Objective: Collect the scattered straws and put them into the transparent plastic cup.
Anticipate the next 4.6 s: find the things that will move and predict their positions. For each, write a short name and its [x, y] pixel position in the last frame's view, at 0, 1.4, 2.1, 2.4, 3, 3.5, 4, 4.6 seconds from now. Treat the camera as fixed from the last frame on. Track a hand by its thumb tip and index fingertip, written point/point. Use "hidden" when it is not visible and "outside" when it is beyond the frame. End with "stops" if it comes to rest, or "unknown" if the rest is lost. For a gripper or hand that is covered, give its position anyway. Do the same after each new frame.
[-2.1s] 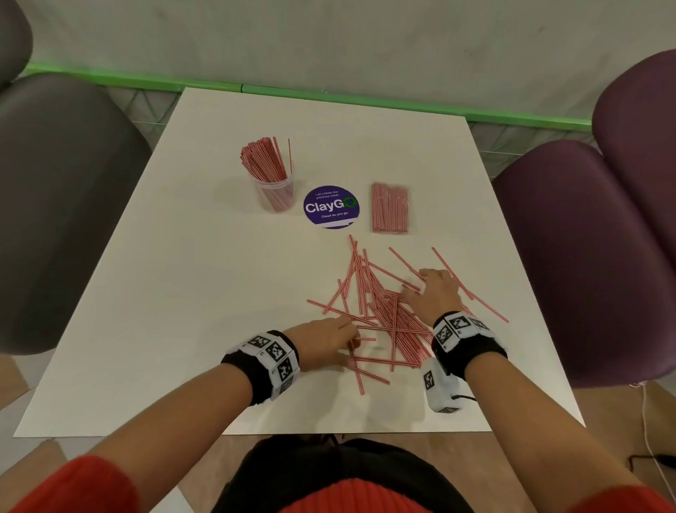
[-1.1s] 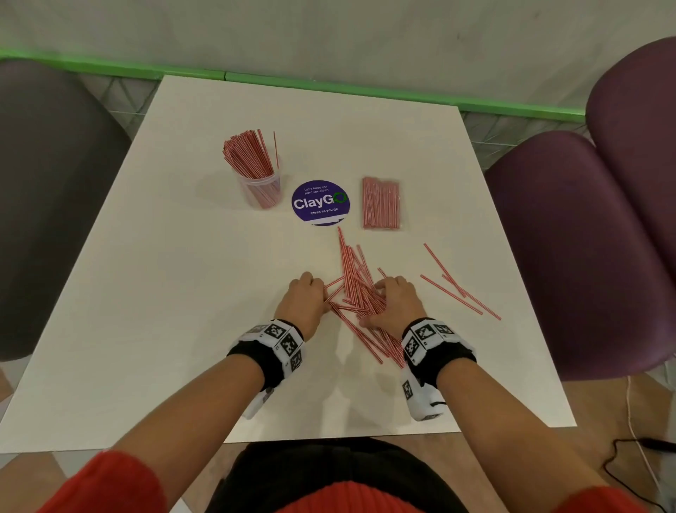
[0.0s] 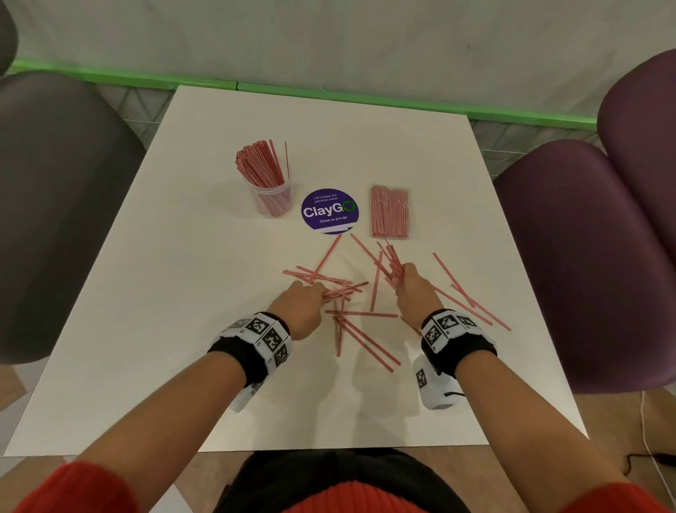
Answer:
large bunch of red straws: [401, 280] [369, 282] [381, 231] [378, 228] [365, 239] [356, 251] [373, 214] [400, 279]
left hand: [310, 303]/[318, 297] [362, 252]/[366, 272] [336, 256]/[355, 279] [339, 264]/[357, 276] [334, 197]/[340, 205] [353, 188]/[350, 172] [345, 249]/[358, 258] [331, 278]/[331, 253]
right hand: [398, 283]/[396, 282] [346, 241]/[342, 265] [380, 200]/[374, 228] [371, 198]/[372, 199] [344, 216]/[348, 235] [339, 224]/[346, 242] [354, 199]/[361, 227] [378, 257]/[385, 274]

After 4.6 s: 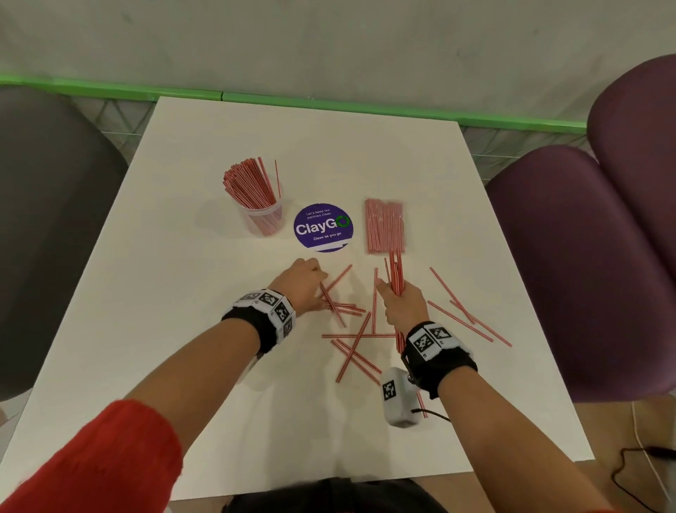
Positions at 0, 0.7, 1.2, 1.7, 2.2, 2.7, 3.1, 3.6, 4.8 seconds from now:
large bunch of red straws: [398, 299] [392, 298] [395, 299] [352, 285] [345, 232] [300, 164] [262, 146] [241, 171] [238, 178]
left hand: [328, 300]/[326, 272] [319, 291]/[324, 289] [303, 305]/[312, 282] [336, 285]/[338, 289] [299, 252]/[322, 275] [259, 203]/[244, 188] [276, 216]/[225, 164] [264, 203]/[232, 169] [264, 211]/[212, 168]
right hand: [376, 278]/[383, 295] [372, 275]/[379, 294] [375, 277]/[382, 297] [326, 262]/[335, 281] [330, 213]/[327, 233] [280, 151]/[277, 166] [241, 141]/[243, 150] [237, 167]/[224, 156] [236, 167]/[243, 142]

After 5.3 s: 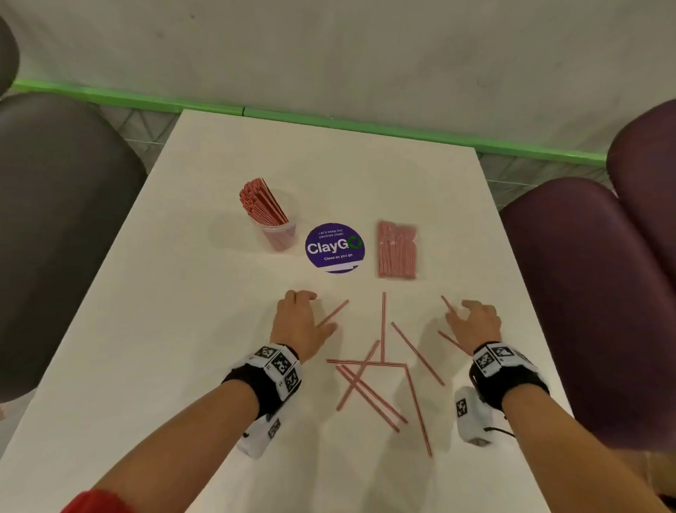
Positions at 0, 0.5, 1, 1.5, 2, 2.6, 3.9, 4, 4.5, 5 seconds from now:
small bunch of red straws: [378, 368] [380, 368] [359, 375] [373, 375] [371, 358] [409, 343] [384, 325] [385, 322] [369, 322] [341, 308]
left hand: [334, 320]/[312, 294] [333, 328]/[328, 326] [323, 352]/[317, 343] [340, 363]/[332, 349] [317, 376]/[313, 383] [347, 337]/[344, 323] [319, 351]/[305, 340] [312, 346]/[303, 340] [326, 314]/[318, 316] [330, 274]/[326, 289]
right hand: [447, 315]/[462, 305] [395, 341]/[396, 341] [348, 394]/[368, 343] [372, 399]/[389, 353] [380, 371]/[386, 382] [413, 359]/[404, 353] [381, 327]/[381, 338] [380, 321]/[378, 333] [364, 314]/[351, 320] [348, 277]/[310, 292]

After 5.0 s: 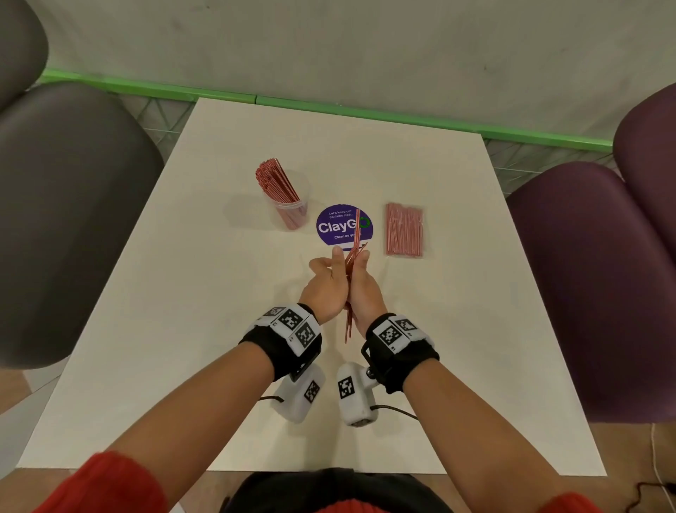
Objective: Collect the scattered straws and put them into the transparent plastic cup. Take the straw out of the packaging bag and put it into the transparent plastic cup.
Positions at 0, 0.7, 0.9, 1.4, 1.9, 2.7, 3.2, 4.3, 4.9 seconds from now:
small bunch of red straws: [352, 275] [359, 237] [357, 237] [332, 186] [308, 136] [277, 174] hidden hidden hidden
clear plastic packaging bag: [404, 230] [404, 230] [404, 230] [404, 230] [404, 230] [404, 230] [395, 238] [379, 222] [323, 208]
pack-sized bundle of red straws: [404, 230] [404, 230] [404, 230] [404, 230] [404, 230] [404, 230] [395, 238] [379, 222] [317, 208]
left hand: [341, 243]/[337, 261] [330, 254]/[354, 281] [324, 243]/[344, 268] [323, 197]/[332, 193] [300, 205]/[246, 159] [300, 199]/[262, 160] [361, 185]/[337, 142] [382, 218]/[383, 232] [307, 210]/[317, 207]
right hand: [359, 247]/[322, 264] [350, 226]/[341, 241] [347, 227]/[340, 244] [311, 237]/[305, 246] [302, 115]/[292, 126] [284, 177]/[269, 162] [384, 190]/[386, 179] [377, 232]/[381, 221] [346, 229]/[351, 211]

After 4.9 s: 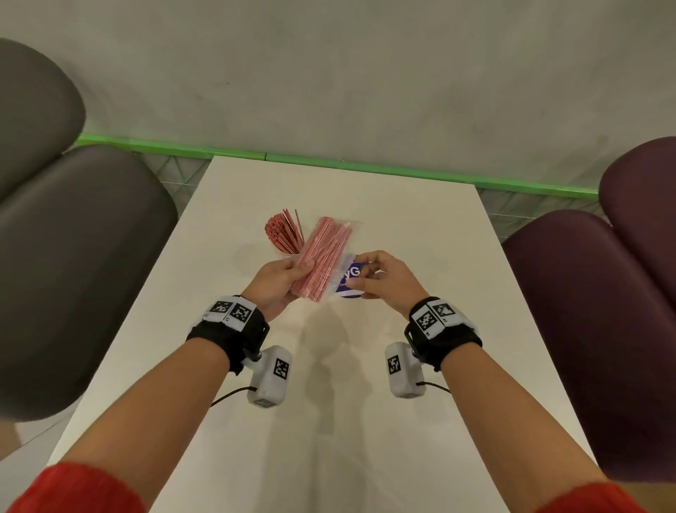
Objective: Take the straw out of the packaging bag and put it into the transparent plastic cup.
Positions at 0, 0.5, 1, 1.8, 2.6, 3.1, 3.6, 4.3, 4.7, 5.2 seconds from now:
clear plastic packaging bag: [326, 259] [325, 266] [328, 265] [326, 255] [359, 224] [357, 215] [352, 210] [343, 208] [328, 190] [319, 187]
pack-sized bundle of red straws: [321, 259] [312, 266] [296, 264] [295, 245] [356, 251] [361, 267] [361, 260] [353, 261] [351, 257] [351, 256]
left hand: [312, 263]/[321, 260] [307, 271]/[313, 262] [273, 238]/[280, 246] [258, 187]/[279, 207] [397, 121]/[369, 148] [370, 90]/[365, 101] [350, 196]/[371, 214] [346, 194]/[351, 193] [324, 161]/[354, 178] [327, 178]/[331, 176]
right hand: [349, 281]/[354, 263] [366, 276]/[365, 273] [416, 242]/[411, 245] [403, 264]/[387, 268] [379, 275]/[362, 267] [380, 266]/[364, 264] [374, 257]/[360, 259] stops

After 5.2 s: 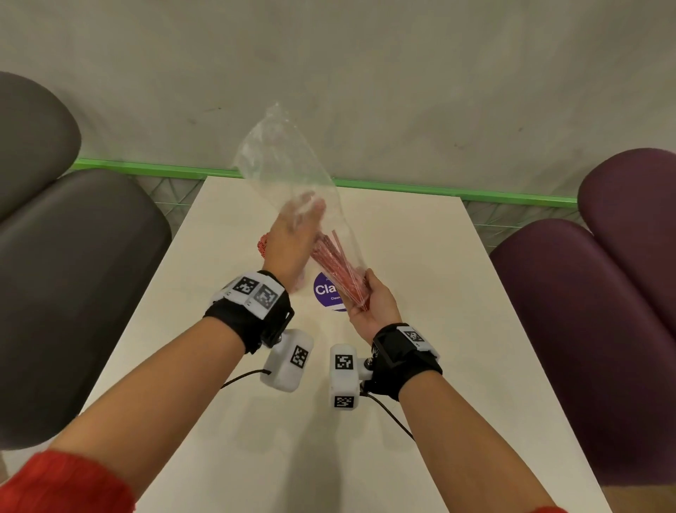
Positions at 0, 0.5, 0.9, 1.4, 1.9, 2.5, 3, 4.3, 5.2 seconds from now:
clear plastic packaging bag: [308, 205] [305, 220] [303, 226] [303, 206] [304, 231] [269, 214] [287, 306] [312, 410] [312, 410]
pack-sized bundle of red straws: [341, 270] [331, 275] [329, 271] [324, 273] [326, 277] [349, 298] [395, 296] [293, 274] [267, 228]
left hand: [315, 197]/[319, 195] [320, 226]/[313, 247] [334, 237]/[330, 239] [315, 225]/[307, 222] [308, 219]/[335, 236] [267, 194]/[280, 205] [295, 304]/[284, 301] [256, 227]/[268, 214] [244, 197]/[239, 196]
right hand: [363, 269]/[352, 269] [346, 273]/[330, 275] [341, 272]/[331, 278] [320, 305]/[320, 291] [310, 298]/[315, 285] [343, 319]/[343, 321] [382, 322]/[383, 320] [288, 301]/[297, 311] [294, 246]/[298, 231]

